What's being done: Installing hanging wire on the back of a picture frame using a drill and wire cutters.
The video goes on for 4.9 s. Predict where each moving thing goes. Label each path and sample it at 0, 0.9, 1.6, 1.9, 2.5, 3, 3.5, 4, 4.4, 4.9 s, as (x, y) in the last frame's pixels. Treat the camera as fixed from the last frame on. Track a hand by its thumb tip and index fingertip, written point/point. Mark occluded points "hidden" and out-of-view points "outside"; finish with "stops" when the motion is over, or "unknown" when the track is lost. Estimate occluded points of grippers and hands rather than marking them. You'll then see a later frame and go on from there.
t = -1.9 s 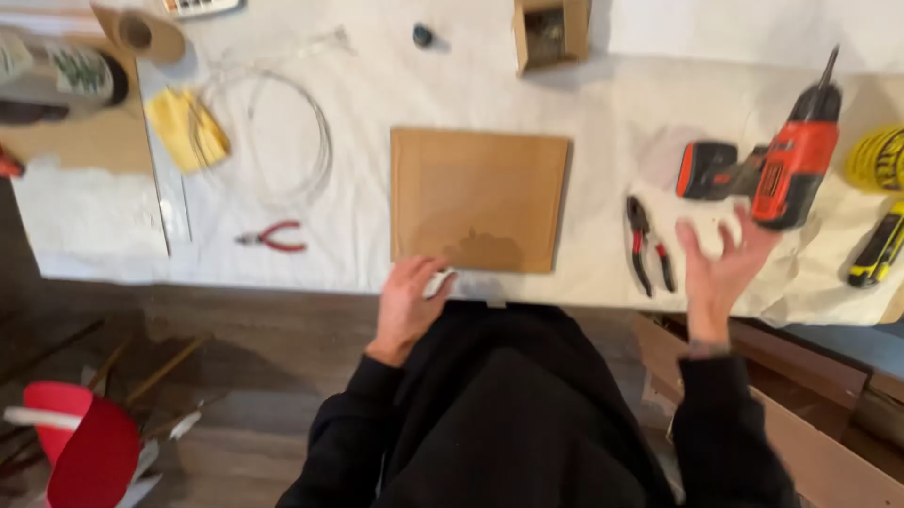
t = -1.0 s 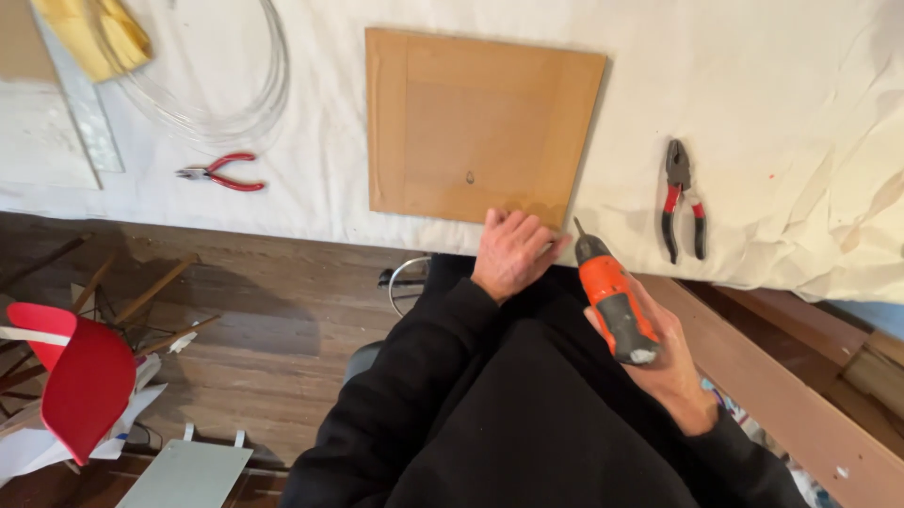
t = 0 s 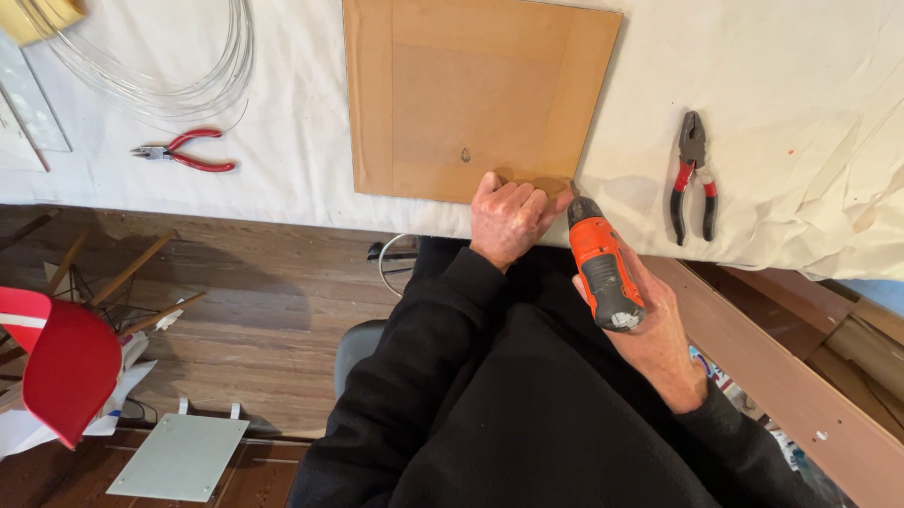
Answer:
orange and black cordless drill: (603, 267) (596, 261) (589, 234) (593, 242) (598, 238) (589, 233) (563, 235) (412, 273) (365, 261) (362, 260)
left hand: (569, 191)/(529, 216) (563, 191)/(529, 216) (672, 286)/(630, 283) (675, 287)/(628, 280) (673, 270)/(622, 270) (666, 274)/(619, 270) (649, 277)/(622, 269) (369, 220)/(352, 208) (356, 187)/(332, 194) (358, 186)/(333, 195)
right hand: (578, 285)/(603, 231) (587, 295)/(605, 219) (625, 315)/(634, 288) (640, 318)/(646, 302) (638, 318)/(644, 298) (638, 301)/(632, 297) (602, 308)/(610, 288) (389, 306)/(400, 277) (343, 280)/(358, 253) (344, 285)/(361, 255)

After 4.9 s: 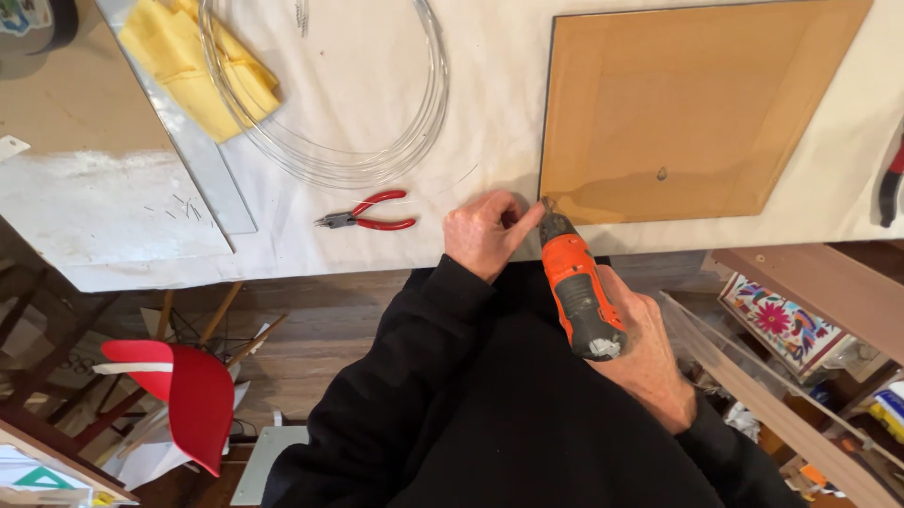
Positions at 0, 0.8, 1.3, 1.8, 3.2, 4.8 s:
orange and black cordless drill: (581, 289) (651, 303) (609, 302) (585, 298) (562, 231) outside
left hand: (540, 206)/(512, 220) (538, 201)/(503, 218) (541, 198)/(504, 218) (543, 201)/(508, 220) (685, 318)/(645, 312) (696, 368)/(735, 346)
right hand: (572, 319)/(580, 285) (556, 326)/(576, 275) (565, 319)/(577, 278) (567, 315)/(580, 284) (645, 301)/(643, 303) outside

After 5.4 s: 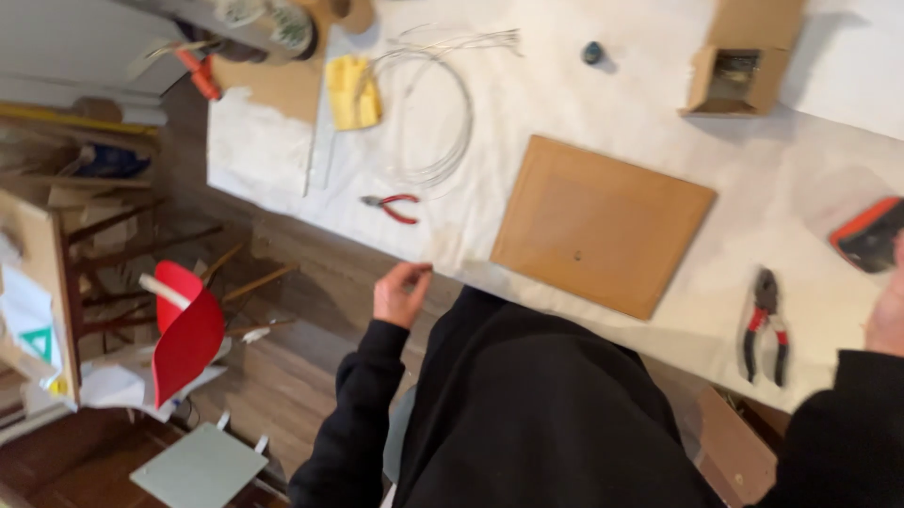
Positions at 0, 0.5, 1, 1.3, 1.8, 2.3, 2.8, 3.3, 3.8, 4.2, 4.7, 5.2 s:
coil of silver wire: (417, 116) (417, 116) (390, 117) (334, 113) (262, 100) (278, 150) (294, 155) (302, 132) (302, 189) (329, 212) (358, 169) (316, 273)
single strand of silver wire: hidden hidden hidden hidden hidden hidden hidden hidden (167, 102) (102, 225) (218, 112) (509, 134)
left hand: (428, 274)/(428, 265) (371, 119)/(350, 98) (360, 72)/(365, 67) (306, 67)/(339, 70) (254, 76)/(282, 64) (295, 157)/(320, 138) (335, 215)/(341, 191) (365, 232)/(361, 214) (342, 243)/(350, 226) (356, 249)/(359, 248) (361, 268)/(368, 262) (241, 344)/(268, 346)

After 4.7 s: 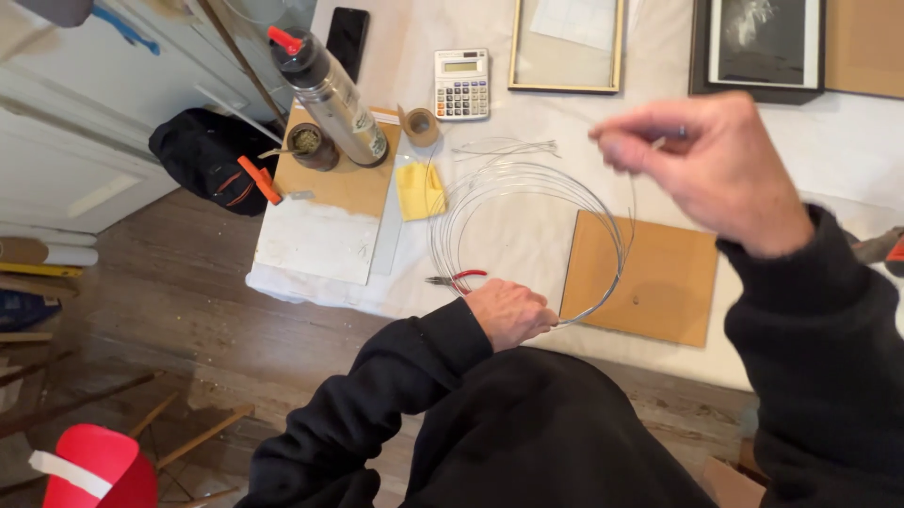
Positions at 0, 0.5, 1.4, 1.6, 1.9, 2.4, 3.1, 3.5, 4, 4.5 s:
coil of silver wire: (528, 243) (594, 305) (595, 249) (589, 241) (571, 207) (532, 64) (491, 216) (486, 197) (475, 220) (475, 216)
single strand of silver wire: (624, 162) (706, 194) (838, 332) (729, 207) (749, 171) (844, 200) (772, 227) (792, 173) (702, 232) (698, 235)
left hand: (544, 327)/(543, 323) (520, 386)/(541, 387) (455, 218)/(486, 225) (454, 209)/(488, 216) (439, 198)/(474, 205) (378, 137)/(412, 145) (453, 286)/(468, 278) (434, 251)/(450, 237) (417, 247)/(426, 245) (447, 209)/(446, 179)
right hand: (612, 148)/(601, 135) (648, 95)/(638, 96) (740, 201)/(724, 183) (741, 224)/(734, 197) (786, 182)/(777, 170) (830, 206)/(828, 206) (786, 220)/(776, 210) (775, 192)/(777, 186) (709, 251)/(709, 233) (693, 245)/(695, 230)

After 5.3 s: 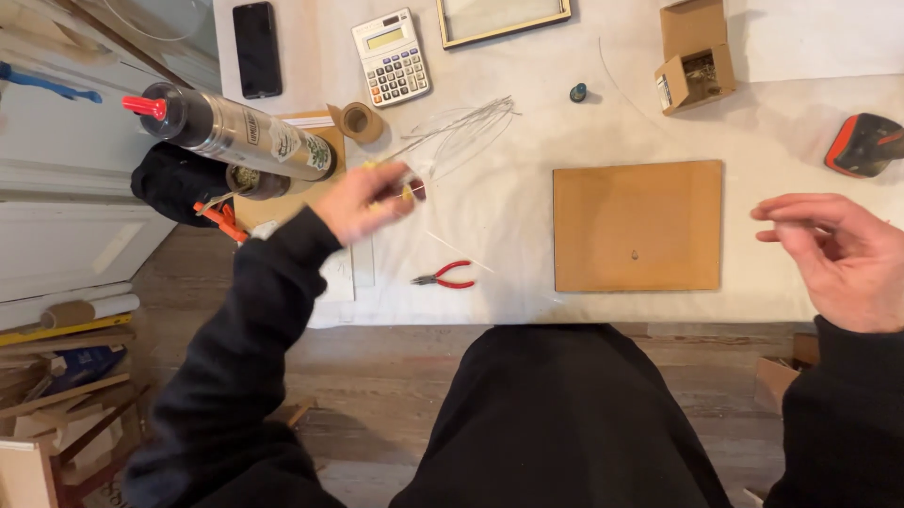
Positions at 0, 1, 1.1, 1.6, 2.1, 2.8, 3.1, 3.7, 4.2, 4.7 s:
coil of silver wire: (424, 162) (417, 184) stops
single strand of silver wire: (749, 212) (655, 247) (645, 249) (629, 267) (642, 270) (616, 276) (613, 266) (625, 277) (618, 272) (617, 271)
left hand: (407, 207)/(414, 199) (518, 299)/(528, 258) (571, 312)/(574, 277) (529, 308)/(526, 307) (501, 307)/(497, 305) (498, 284)/(499, 287) (490, 264)/(488, 268) (543, 294)/(541, 288) (531, 280)/(533, 281) (529, 278)/(528, 275)
right hand: (788, 225)/(774, 215) (644, 259)/(650, 238) (635, 260)/(639, 240) (653, 251)/(652, 248) (707, 254)/(707, 253) (727, 256)/(724, 256) (724, 258)/(721, 262) stops

